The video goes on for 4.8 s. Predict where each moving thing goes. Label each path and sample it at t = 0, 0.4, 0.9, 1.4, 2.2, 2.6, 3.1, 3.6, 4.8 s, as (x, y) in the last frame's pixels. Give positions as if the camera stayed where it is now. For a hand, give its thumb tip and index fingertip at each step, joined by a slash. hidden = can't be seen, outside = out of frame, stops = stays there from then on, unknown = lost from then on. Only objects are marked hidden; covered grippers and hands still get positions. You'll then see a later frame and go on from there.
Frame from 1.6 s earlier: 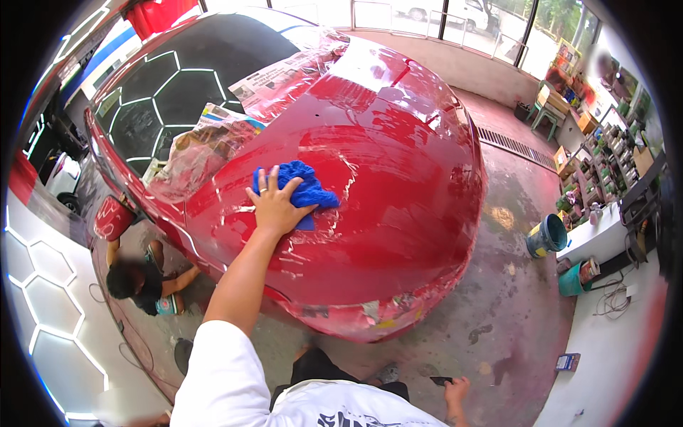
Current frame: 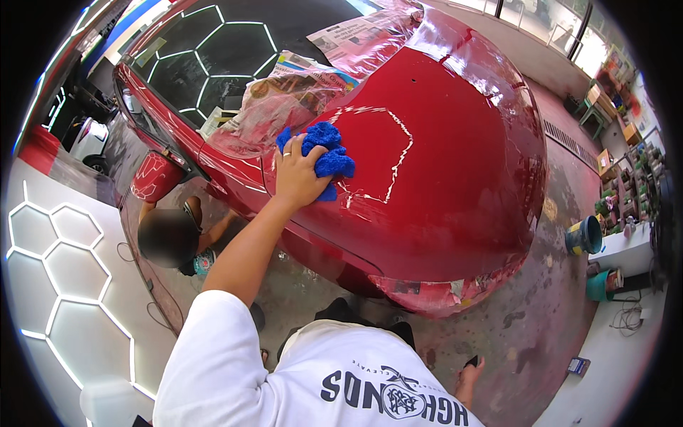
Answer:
blue microfiber cloth: (322, 156) (434, 199) (353, 106) (344, 114) (352, 104) (349, 97) (344, 100) (340, 92) (341, 97)
black and yellow sanding block: (472, 363) (518, 285) (325, 185) (305, 176) (297, 186) (295, 185) (292, 160) (295, 162) (287, 160)
left hand: (338, 171)/(329, 148) (433, 228)/(435, 200) (351, 120)/(354, 97) (343, 130)/(346, 104) (349, 119)/(349, 91) (346, 110)/(345, 83) (344, 112)/(344, 84) (339, 105)/(335, 79) (342, 112)/(341, 82)
right hand: (469, 366)/(477, 358) (524, 287)/(532, 275) (331, 215)/(322, 192) (305, 217)/(295, 189) (284, 214)/(285, 184) (281, 211)/(285, 182) (276, 190)/(286, 164) (282, 180)/(296, 157) (276, 193)/(282, 166)

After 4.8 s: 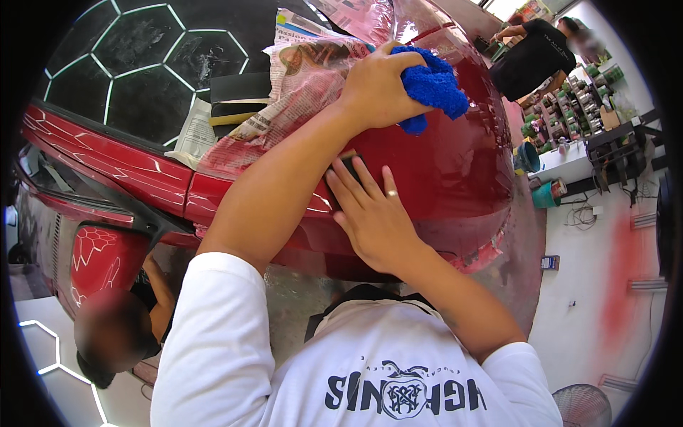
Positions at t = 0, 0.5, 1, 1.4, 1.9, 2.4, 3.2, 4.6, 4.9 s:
blue microfiber cloth: (430, 86) (434, 84) (428, 73) (434, 66) (429, 77) (426, 82) (436, 82) (408, 23) (466, 70)
black and yellow sanding block: (344, 171) (353, 170) (379, 130) (434, 205) (381, 199) (364, 200) (355, 192) (513, 319) (513, 312)
left hand: (435, 106)/(426, 67) (436, 104)/(427, 68) (428, 85)/(415, 53) (431, 74)/(424, 52) (431, 94)/(420, 59) (432, 99)/(421, 63) (431, 99)/(425, 63) (423, 37)/(408, 20) (470, 85)/(465, 68)
right hand: (342, 221)/(338, 180) (353, 203)/(351, 166) (362, 160)/(370, 129) (427, 242)/(417, 211) (394, 240)/(368, 217) (386, 243)/(364, 218) (350, 235)/(343, 196) (518, 316)/(514, 321) (520, 306)/(517, 310)

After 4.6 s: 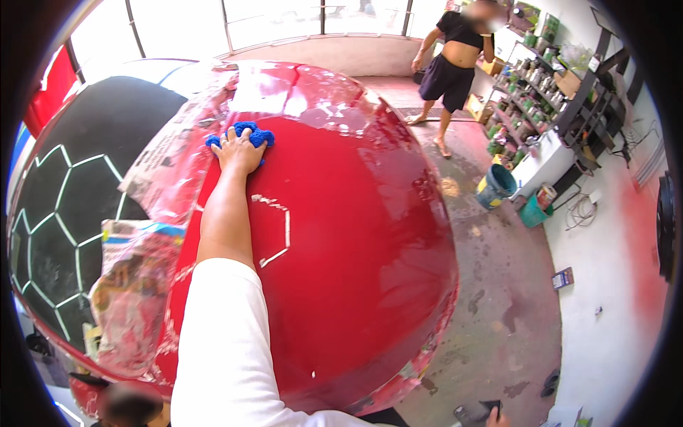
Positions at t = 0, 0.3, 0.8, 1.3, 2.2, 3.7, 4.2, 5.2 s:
blue microfiber cloth: (244, 137) (335, 151) (224, 262) (359, 316) (146, 260) (144, 262) (145, 273) (158, 281)
black and yellow sanding block: (490, 411) (495, 398) (474, 372) (478, 314) (206, 329) (185, 323) (199, 298) (234, 156)
left hand: (265, 144)/(246, 130) (345, 168)/(335, 147) (253, 286)/(230, 269) (362, 347)/(355, 329) (146, 260)/(154, 255) (137, 256)/(150, 251) (128, 262)/(143, 251) (158, 278)/(168, 271)
right hand: (493, 409)/(495, 410) (500, 392)/(503, 391) (476, 376)/(479, 367) (489, 315)/(487, 296) (210, 354)/(205, 326) (185, 353)/(185, 325) (189, 320)/(194, 292) (223, 168)/(232, 152)

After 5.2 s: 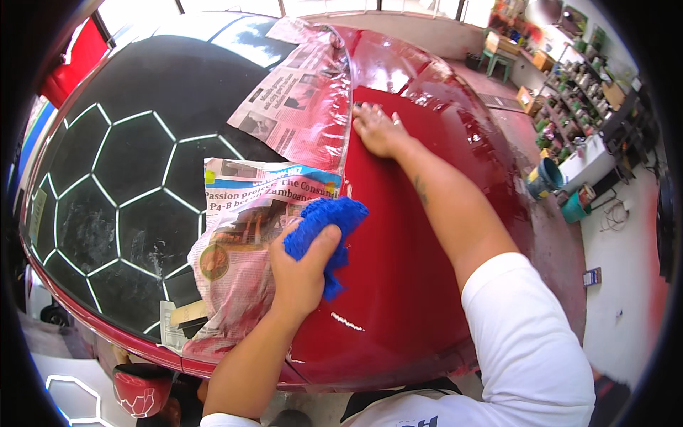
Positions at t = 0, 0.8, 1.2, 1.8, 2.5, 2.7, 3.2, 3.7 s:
blue microfiber cloth: (324, 235) (309, 225) (344, 230) (388, 216) (377, 230) (345, 184) (327, 205) (314, 200)
black and yellow sanding block: (363, 111) (361, 141) (432, 274) (513, 295) (481, 260) (383, 262) (362, 328) (351, 275)
left hand: (336, 230)/(336, 223) (300, 220)/(308, 205) (362, 247)/(344, 225) (410, 240)/(390, 209) (388, 245)/(372, 230) (361, 202)/(332, 187) (345, 215)/(319, 199) (334, 209)/(312, 191)
right hand: (354, 121)/(356, 108) (355, 166)/(353, 142) (448, 272)/(427, 261) (510, 301)/(514, 291) (477, 275)/(483, 252) (395, 290)/(383, 258) (360, 352)/(355, 320) (343, 308)/(340, 277)

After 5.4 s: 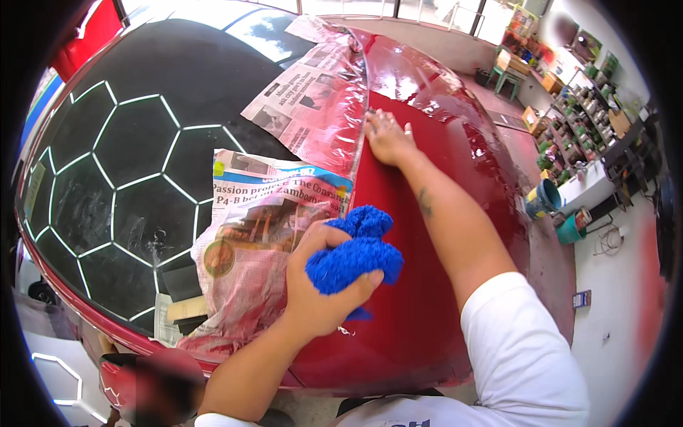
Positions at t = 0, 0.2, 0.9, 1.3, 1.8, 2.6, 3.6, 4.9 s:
blue microfiber cloth: (355, 256) (336, 255) (330, 227) (369, 233) (369, 255) stops
black and yellow sanding block: (375, 117) (368, 105) (371, 209) (460, 233) (378, 117) (376, 88) (419, 107) (376, 108)
left hand: (373, 270)/(349, 252) (361, 275)/(334, 252) (350, 223)/(335, 216) (384, 251)/(365, 231) (373, 276)/(370, 256) (378, 281)/(377, 259) (371, 281)/(368, 259) (375, 281)/(370, 262)
right hand: (364, 126)/(369, 114) (359, 104)/(365, 95) (359, 237)/(359, 210) (470, 224)/(460, 204) (373, 131)/(367, 115) (370, 91)/(371, 83) (413, 111)/(415, 102) (375, 115)/(366, 99)

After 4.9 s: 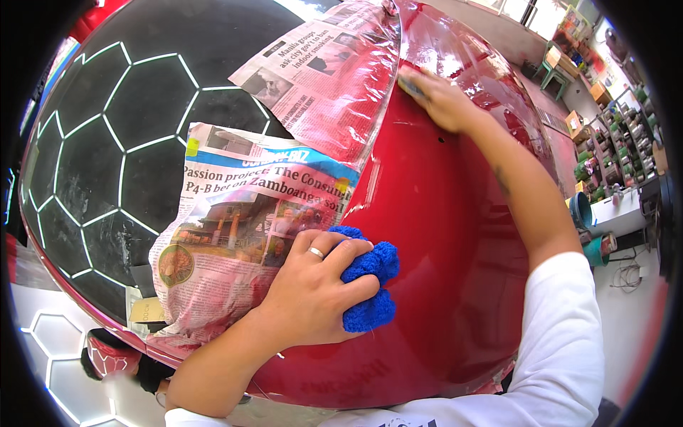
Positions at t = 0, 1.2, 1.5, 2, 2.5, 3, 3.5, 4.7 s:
blue microfiber cloth: (366, 280) (366, 281) (364, 279) (407, 107) (382, 214) (401, 207) (401, 207) (409, 206)
black and yellow sanding block: (413, 84) (431, 44) (500, 90) (584, 274) (528, 163) (403, 73) (398, 78) (407, 72)
left hand: (370, 310)/(366, 290) (369, 311)/(366, 291) (359, 309)/(363, 287) (417, 124)/(408, 99) (395, 232)/(391, 207) (410, 228)/(403, 206) (410, 229)/(404, 205) (414, 228)/(411, 201)
right hand: (410, 92)/(401, 71) (424, 44)/(430, 45) (500, 87)/(505, 80) (584, 266)/(587, 246) (533, 153)/(518, 143) (405, 84)/(397, 72) (400, 85)/(393, 73) (407, 82)/(399, 70)

